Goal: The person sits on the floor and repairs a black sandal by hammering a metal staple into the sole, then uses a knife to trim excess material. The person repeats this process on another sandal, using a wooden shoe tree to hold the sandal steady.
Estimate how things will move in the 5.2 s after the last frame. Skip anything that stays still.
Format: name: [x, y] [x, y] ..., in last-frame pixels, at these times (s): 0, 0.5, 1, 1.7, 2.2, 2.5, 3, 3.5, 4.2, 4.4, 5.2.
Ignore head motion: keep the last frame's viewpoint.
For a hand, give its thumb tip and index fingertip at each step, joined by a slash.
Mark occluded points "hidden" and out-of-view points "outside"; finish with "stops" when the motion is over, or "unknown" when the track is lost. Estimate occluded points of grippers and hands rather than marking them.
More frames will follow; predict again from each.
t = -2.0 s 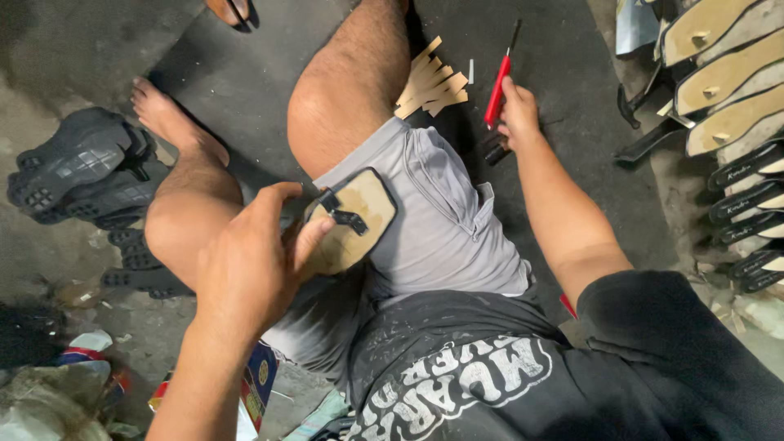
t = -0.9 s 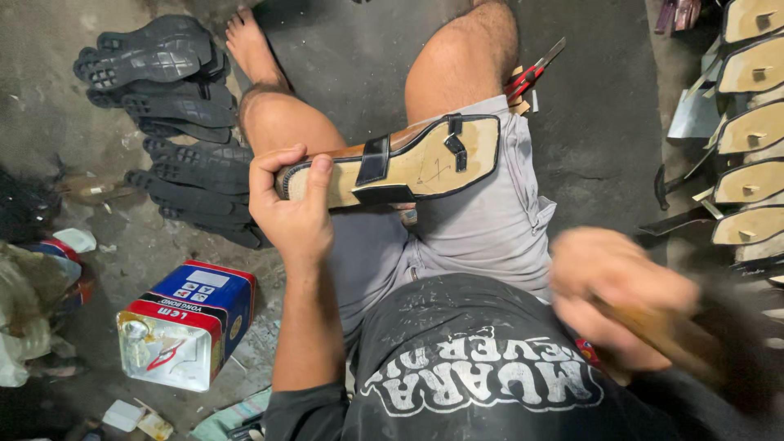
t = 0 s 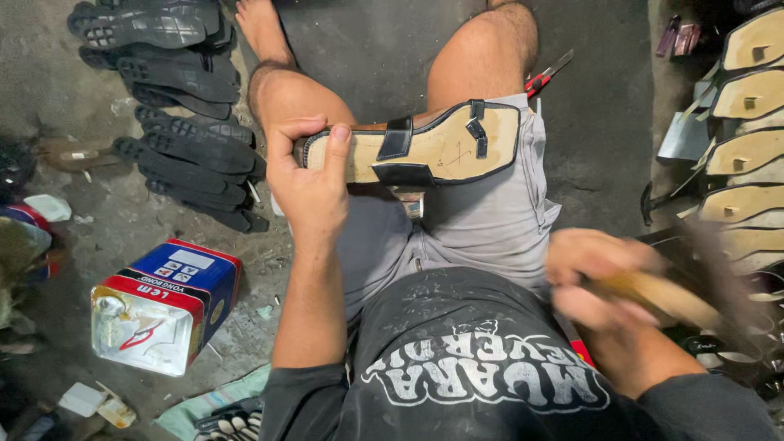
black sandal with tan underside: [414, 147] [410, 146] [400, 152] [395, 152] [399, 151] [409, 146] [408, 145] [389, 148] [416, 147] [421, 144] [383, 148]
brown wooden shoe last: [416, 119] [387, 129] [308, 172] [313, 167] [317, 162] [358, 137] [407, 115] [386, 121] [377, 110] [377, 98] [286, 141]
hammer with wooden handle: [680, 300] [631, 226] [640, 249] [444, 193] [475, 175] [438, 169] [503, 161] [593, 165] [569, 157] [559, 153] hidden
small tan strip: hidden hidden hidden hidden hidden hidden hidden hidden [533, 107] [571, 54] [397, 154]
left hand: [341, 127]/[320, 124] [344, 133]/[312, 118] [334, 131]/[308, 123] [342, 136]/[317, 126] [341, 135]/[313, 126] [342, 137]/[318, 129] [331, 140]/[304, 130] [313, 147]/[288, 134] [334, 147]/[310, 135] [339, 144]/[317, 129] [379, 151]/[329, 127]
right hand: [573, 256]/[543, 242] [574, 254]/[580, 202] [564, 279]/[562, 260] [448, 220]/[438, 196] [490, 223]/[484, 176] [444, 228]/[428, 189] [523, 186]/[527, 142] [563, 164]/[566, 161] [529, 117]/[534, 108] [561, 73]/[581, 55] [415, 157]/[407, 127]

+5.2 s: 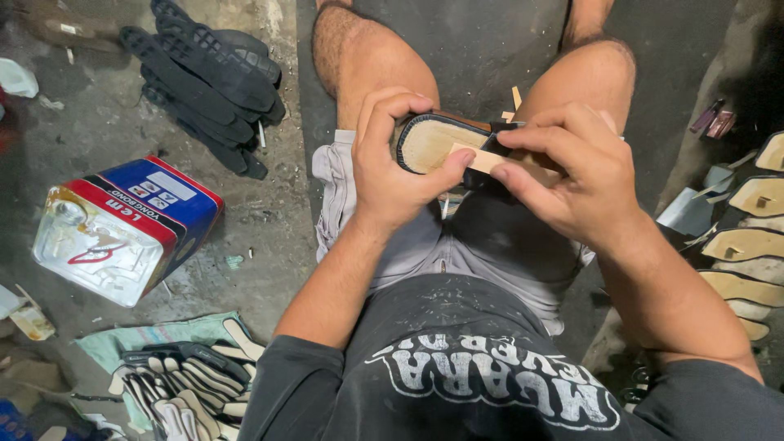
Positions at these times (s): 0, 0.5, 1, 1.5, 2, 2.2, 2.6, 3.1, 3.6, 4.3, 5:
black sandal with tan underside: [472, 149] [495, 157] [557, 135] [421, 172] [438, 169] [425, 143] [231, 119] [366, 130] [416, 178] outside hidden
brown wooden shoe last: [480, 123] [482, 125] [590, 150] [451, 153] [469, 149] [462, 118] [439, 178] [465, 237] stops
small tan strip: [483, 160] [504, 162] [517, 130] hidden hidden hidden hidden hidden hidden hidden hidden
left hand: [463, 150]/[423, 107] [465, 145]/[425, 110] [468, 165]/[470, 88] [308, 125]/[384, 85] [334, 110]/[409, 85] [337, 121]/[421, 84] [165, 156]/[235, 81] [273, 126]/[388, 76] [264, 118]/[368, 52] [464, 147]/[470, 116] [473, 136]/[477, 106]
right hand: [496, 169]/[505, 136] [530, 160]/[560, 124] [524, 234]/[614, 173] [470, 233]/[486, 185] [482, 230]/[502, 189] [468, 226]/[495, 181] [458, 248]/[461, 197] [490, 256]/[486, 195] [497, 257]/[482, 225] outside unknown

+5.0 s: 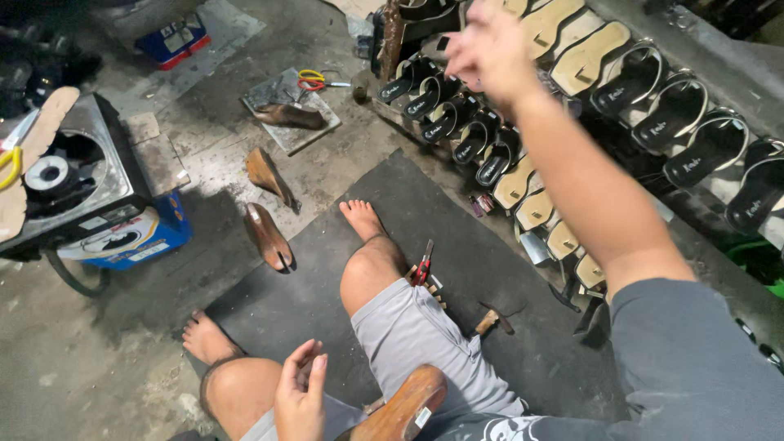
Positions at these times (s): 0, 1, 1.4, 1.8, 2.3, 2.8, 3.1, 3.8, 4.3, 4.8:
brown wooden shoe last: [402, 409] outside outside outside [200, 353] [223, 238] stops
orange-brown wooden shoe last: [270, 178] [270, 178] [270, 178] [270, 178] [270, 178] [246, 203] [271, 176] [341, 345] [351, 327] [330, 337]
black sandal with loose straps: hidden hidden hidden hidden hidden hidden hidden [603, 270] [595, 276] [297, 272]
left hand: [321, 358]/[313, 341] outside outside outside [205, 334]/[186, 318] [278, 216]/[262, 226] [263, 211]/[258, 222] [293, 401]/[275, 367] [337, 385]/[299, 320] [322, 343]/[292, 298]
right hand: [463, 23]/outside [399, 263]/[395, 257] [417, 250]/[416, 249] [428, 245]/[425, 246] [400, 219]/[393, 231] [406, 212]/[395, 229] [413, 230]/[400, 236] [578, 272]/[573, 275] [574, 290]/[577, 293] [418, 293]/[414, 286]

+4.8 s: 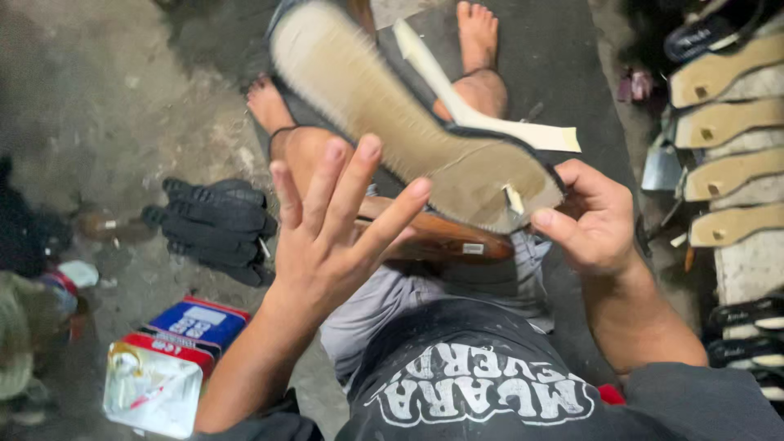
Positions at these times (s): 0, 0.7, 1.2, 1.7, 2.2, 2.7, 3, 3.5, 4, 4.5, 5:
orange-brown wooden shoe last: [439, 239] [395, 253] [407, 308] [407, 308] [407, 308] [407, 308] [407, 308] [407, 308] [406, 264] [380, 201] [427, 263]
black sandal with loose straps: [410, 123] [242, 182] [361, 201] [394, 277] [401, 283] [416, 297] [410, 292] [326, 234] [284, 231] [389, 217] [412, 268]
left hand: [421, 233]/[414, 178] [199, 236]/[279, 178] [354, 283]/[345, 198] [381, 303]/[373, 285] [364, 295]/[375, 275] [394, 307]/[382, 288] [385, 295]/[385, 282] [298, 276]/[359, 221] [259, 275]/[283, 196] [387, 242]/[388, 208] [388, 258]/[442, 248]
right hand: [547, 215]/[545, 203] [469, 267]/[451, 226] [407, 213]/[405, 207] [421, 272]/[423, 242] [431, 270]/[434, 255] [446, 295]/[426, 280] [437, 290]/[431, 276] [458, 234]/[452, 171] [462, 285]/[451, 239] [451, 258]/[461, 243] [460, 197]/[455, 165]

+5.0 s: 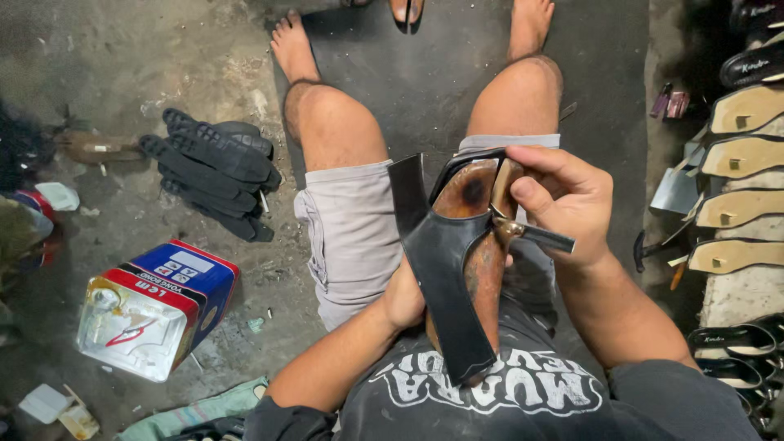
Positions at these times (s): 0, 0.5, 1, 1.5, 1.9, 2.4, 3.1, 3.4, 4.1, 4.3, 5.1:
orange-brown wooden shoe last: [480, 251] [479, 249] [462, 251] [463, 254] [463, 255] [461, 246] [441, 244] [434, 244] [444, 234] [442, 232] [450, 228]
black sandal with loose straps: [451, 251] [438, 250] [420, 246] [420, 251] [420, 252] [432, 220] [455, 261] [452, 268] [451, 264] [447, 265] [464, 253]
left hand: [426, 236]/[482, 234] [448, 237]/[445, 183] [452, 225]/[434, 199] [449, 231]/[441, 195] [451, 232]/[438, 201] [442, 197]/[435, 170] [427, 197]/[436, 160] [430, 266]/[437, 163] [460, 248]/[443, 161] [458, 245]/[442, 162] [444, 270]/[433, 181]
right hand: [524, 185]/[524, 148] [509, 190]/[524, 162] [522, 229]/[525, 219] [501, 210]/[495, 206] [495, 206]/[475, 203] [450, 255]/[462, 231] [511, 264]/[491, 256] [502, 271]/[492, 252] [472, 253]/[482, 209] [475, 250]/[465, 197] [499, 252]/[513, 256]

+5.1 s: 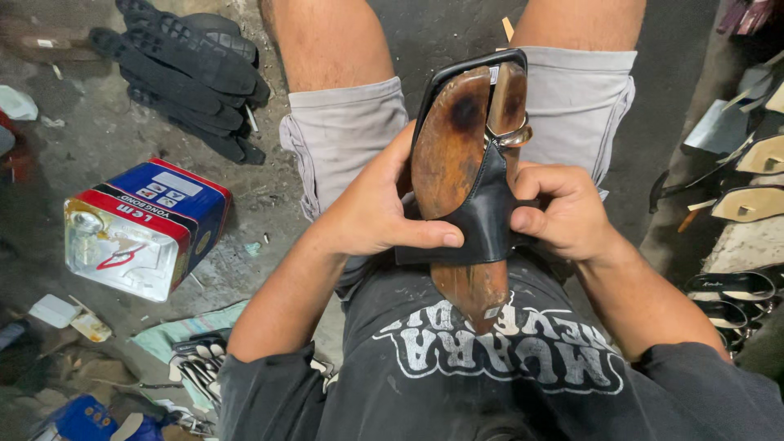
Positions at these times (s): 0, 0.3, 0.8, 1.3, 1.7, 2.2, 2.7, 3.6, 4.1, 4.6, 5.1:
orange-brown wooden shoe last: [466, 190] [505, 180] [544, 188] [605, 252] [609, 246] [491, 180] [402, 194] [387, 228] [410, 200] [438, 167] [471, 126]
black sandal with loose straps: [478, 218] [499, 199] [535, 195] [587, 224] [593, 220] [492, 210] [421, 213] [400, 211] [443, 148] [444, 155] [485, 155]
left hand: [454, 240]/[450, 128] [449, 218]/[441, 225] [454, 216]/[444, 224] [512, 261]/[534, 240] [510, 243]/[558, 232] [479, 276]/[449, 164] [383, 250]/[413, 162] [372, 312]/[433, 214] [457, 201]/[419, 119] [437, 179]/[400, 100] [465, 197]/[451, 128]
right hand: [520, 218]/[532, 220] [556, 195]/[522, 183] [582, 149]/[546, 146] [619, 199]/[587, 203] [610, 198]/[580, 217] [526, 231]/[544, 221] [484, 209]/[489, 212] [472, 257]/[450, 225] [466, 207]/[473, 180] [461, 237]/[473, 181] [483, 195]/[510, 187]

